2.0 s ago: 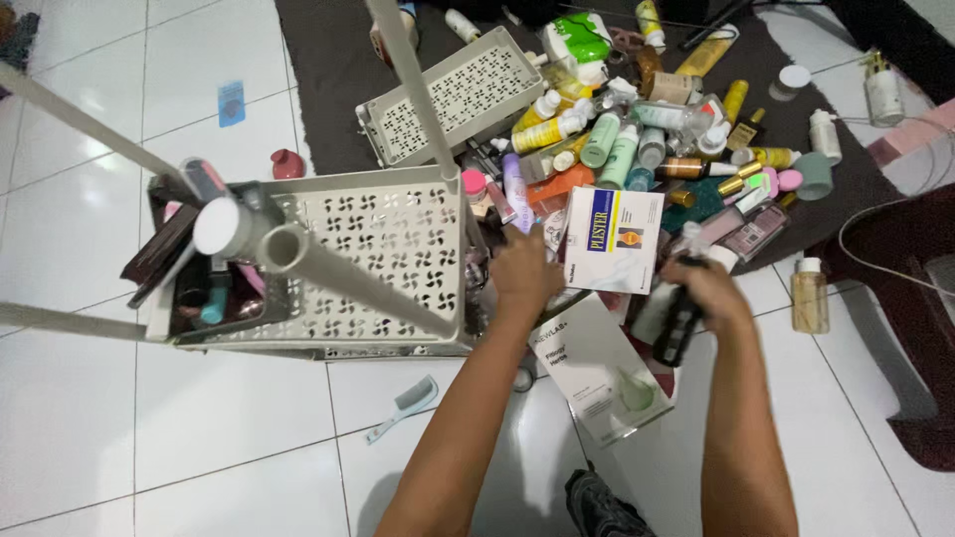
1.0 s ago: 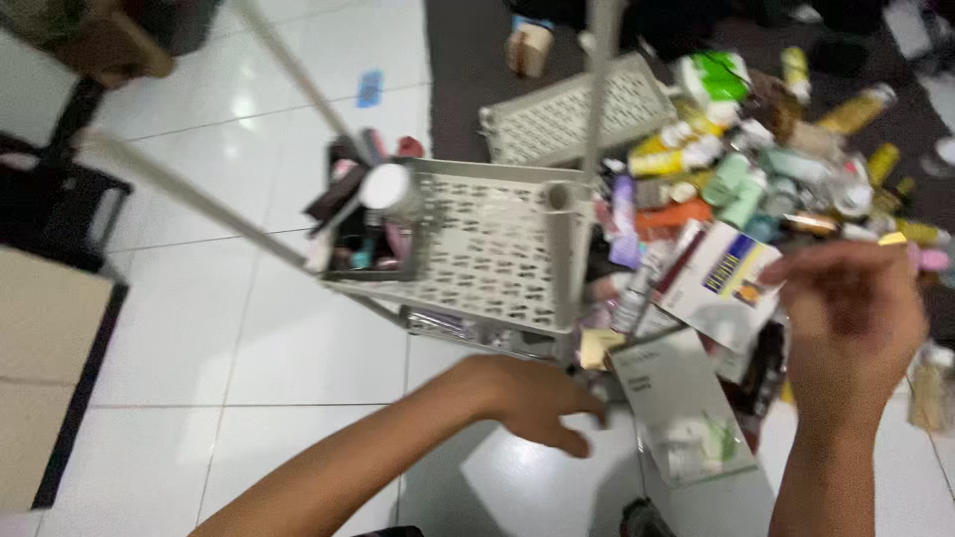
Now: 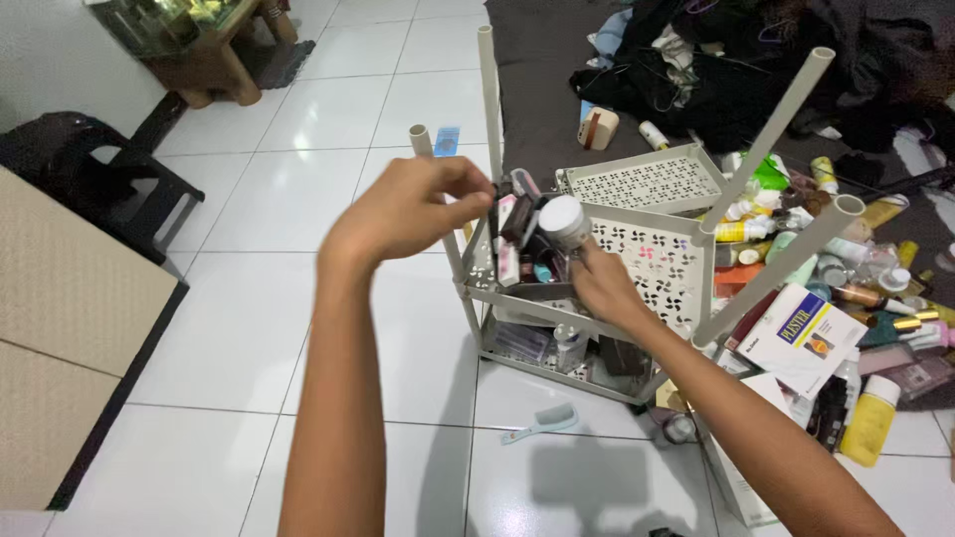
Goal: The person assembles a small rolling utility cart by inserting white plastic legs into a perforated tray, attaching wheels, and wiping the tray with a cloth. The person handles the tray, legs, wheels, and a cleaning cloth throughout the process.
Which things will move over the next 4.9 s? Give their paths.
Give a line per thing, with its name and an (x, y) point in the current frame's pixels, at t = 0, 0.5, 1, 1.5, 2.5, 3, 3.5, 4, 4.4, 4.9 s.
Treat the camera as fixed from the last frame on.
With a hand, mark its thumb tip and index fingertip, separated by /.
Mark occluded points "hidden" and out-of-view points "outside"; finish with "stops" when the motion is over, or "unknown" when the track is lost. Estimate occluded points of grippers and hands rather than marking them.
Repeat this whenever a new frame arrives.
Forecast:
white plastic utility cart with perforated trays: (604, 272) (604, 272) (604, 272) (604, 272) (604, 272) (604, 272) (562, 253) (569, 248) (581, 202) (587, 161)
small gray basket filled with makeup: (534, 251) (575, 257) (611, 438) (825, 456) (895, 476) (931, 456) stops
white plastic cart leg: (776, 272) (776, 272) (776, 272) (776, 272) (776, 272) (776, 272) (759, 233) (741, 229) (749, 193) (793, 21)
left hand: (486, 200)/(484, 192) (517, 198)/(515, 176) (566, 270)/(535, 261) (603, 284)/(580, 287) (606, 248)/(599, 247) (590, 222)/(591, 210) (664, 354)/(664, 283) (663, 348)/(666, 284) (672, 312)/(694, 238) (701, 256)/(695, 203)
right hand: (575, 264)/(579, 237) (632, 278)/(617, 242) (717, 439)/(677, 391) (901, 502)/(888, 462) (904, 509)/outside (710, 333)/(727, 287) (769, 236)/(728, 276) (739, 244)/(714, 286) (710, 240)/(725, 263) (710, 78)/(764, 106)

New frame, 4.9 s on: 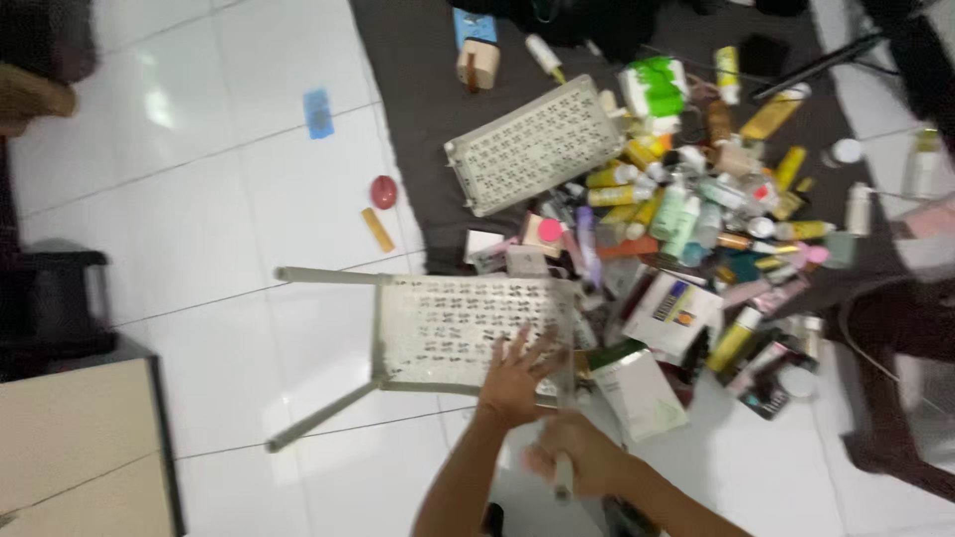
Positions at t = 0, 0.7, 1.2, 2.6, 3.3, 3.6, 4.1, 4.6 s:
white plastic utility cart with perforated trays: (475, 336) (479, 316) (479, 316) (489, 314) (460, 332) (465, 334) (472, 336) (476, 333)
white plastic cart leg: (564, 440) (608, 360) (727, 277) hidden hidden hidden hidden hidden
white plastic cart leg: (575, 291) (575, 291) (575, 291) (575, 291) (566, 309) (567, 311) (567, 337) (577, 353)
left hand: (565, 417)/(566, 350) (529, 341)/(549, 325) (595, 306)/(606, 290) (552, 311)/(546, 271) (558, 314)/(552, 275) (563, 314)/(558, 276) (572, 308)/(560, 270) (574, 308)/(564, 273)
right hand: (516, 466)/(557, 466) (582, 353)/(594, 344) (716, 286)/(692, 279) (624, 270)/(594, 230) (539, 276)/(555, 294) (541, 281)/(554, 297) (535, 322)/(575, 330) (537, 321)/(574, 332)

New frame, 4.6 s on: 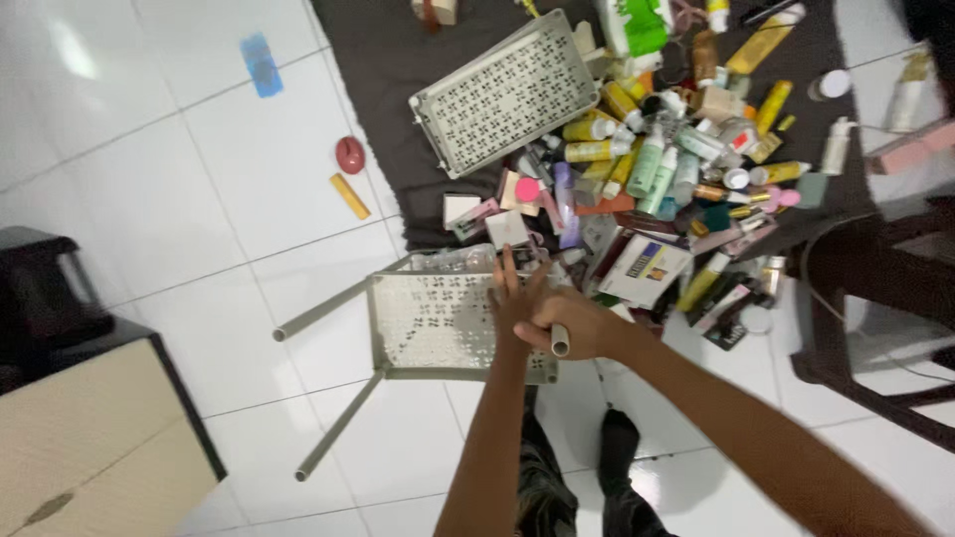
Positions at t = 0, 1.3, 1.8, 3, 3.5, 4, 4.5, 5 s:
white plastic utility cart with perforated trays: (460, 324) (461, 310) (461, 310) (493, 301) (473, 293) (479, 285) (475, 314) (476, 312)
white plastic cart leg: (557, 325) (512, 95) stops
white plastic cart leg: (325, 307) (325, 307) (325, 307) (335, 319) (348, 322) (256, 264) (490, 166) (455, 39)
left hand: (555, 294)/(545, 259) (476, 335)/(459, 287) (280, 347)/(289, 340) (402, 278)/(400, 260) (400, 278)/(396, 259) (406, 283)/(405, 266) (399, 291)/(402, 274) (403, 314)/(398, 298)
right hand: (520, 333)/(556, 338) (632, 162)/(671, 161) (378, 306)/(379, 254) (320, 309)/(339, 328) (329, 336)/(354, 335) (204, 269)/(239, 301) (516, 128)/(521, 129) (565, 153)/(622, 140)

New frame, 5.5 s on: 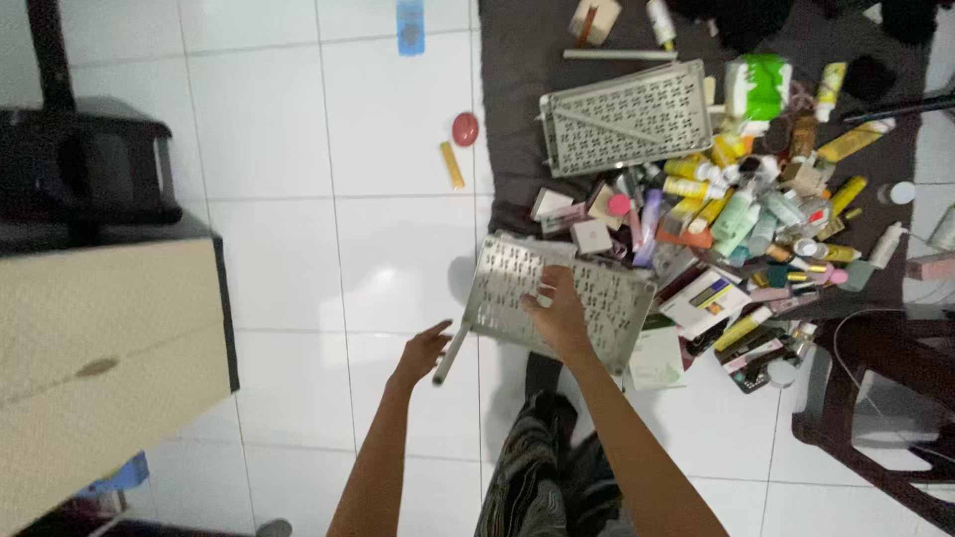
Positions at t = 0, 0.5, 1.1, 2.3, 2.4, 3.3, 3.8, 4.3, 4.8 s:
white plastic cart leg: (451, 354) (445, 352) (452, 367) (624, 354) (654, 369) (602, 377) (453, 393) (604, 327) (622, 214)
left hand: (445, 338)/(449, 323) (454, 345)/(450, 321) (468, 320)/(473, 310) (474, 331)/(463, 303) (474, 334)/(464, 303) (451, 381)/(437, 358) (377, 421)/(374, 401) (372, 384)/(363, 364) (412, 322)/(414, 309)
right hand: (524, 299)/(546, 270) (422, 369)/(427, 359) (422, 372)/(448, 377) (576, 351)/(577, 346) (613, 364)/(614, 355) (544, 389)/(559, 391) (412, 459)/(412, 446) (517, 367)/(518, 355) (546, 271)/(576, 235)

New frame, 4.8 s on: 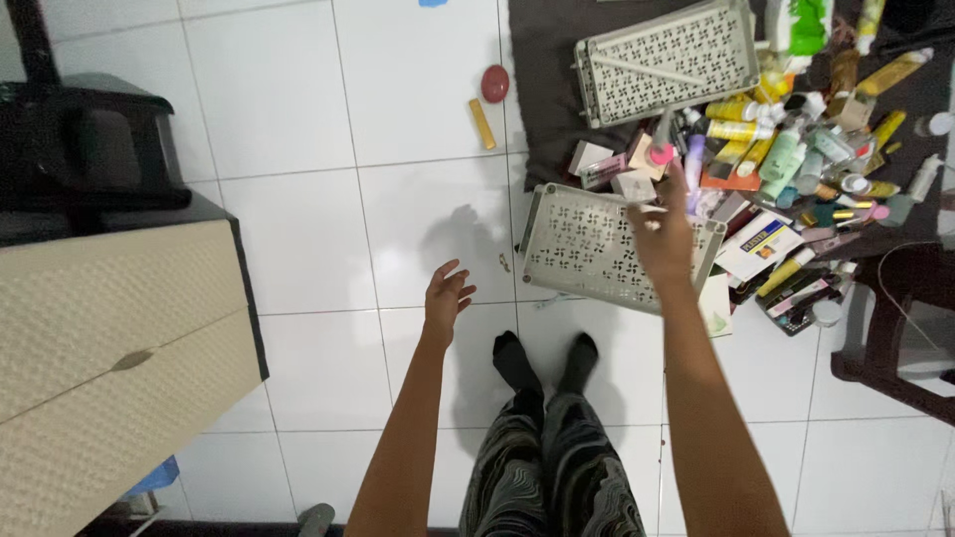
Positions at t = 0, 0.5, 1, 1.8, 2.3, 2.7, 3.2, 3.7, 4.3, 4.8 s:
white plastic cart leg: (658, 164) (640, 133) stops
small metal jewelry pieces: (504, 263) (504, 263) (463, 262) (509, 269) (623, 486) hidden hidden hidden hidden hidden
left hand: (461, 276)/(459, 262) (473, 289)/(473, 284) (471, 267)/(466, 267) (495, 264)/(494, 243) (582, 505)/(599, 471) unknown
right hand: (630, 206)/(676, 159) (525, 291)/(523, 274) (547, 264)/(545, 256) (538, 293)/(541, 255) (605, 409)/(607, 389) unknown

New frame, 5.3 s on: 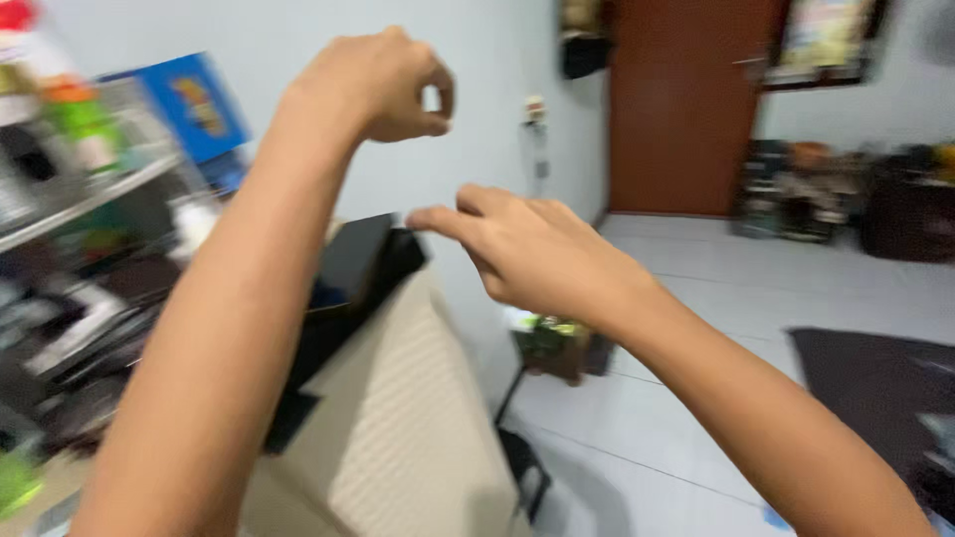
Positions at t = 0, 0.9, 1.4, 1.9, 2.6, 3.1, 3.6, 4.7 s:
left hand: (433, 130)/(437, 114) outside outside outside outside outside outside outside
right hand: (481, 252)/(421, 225) outside outside outside outside outside outside outside

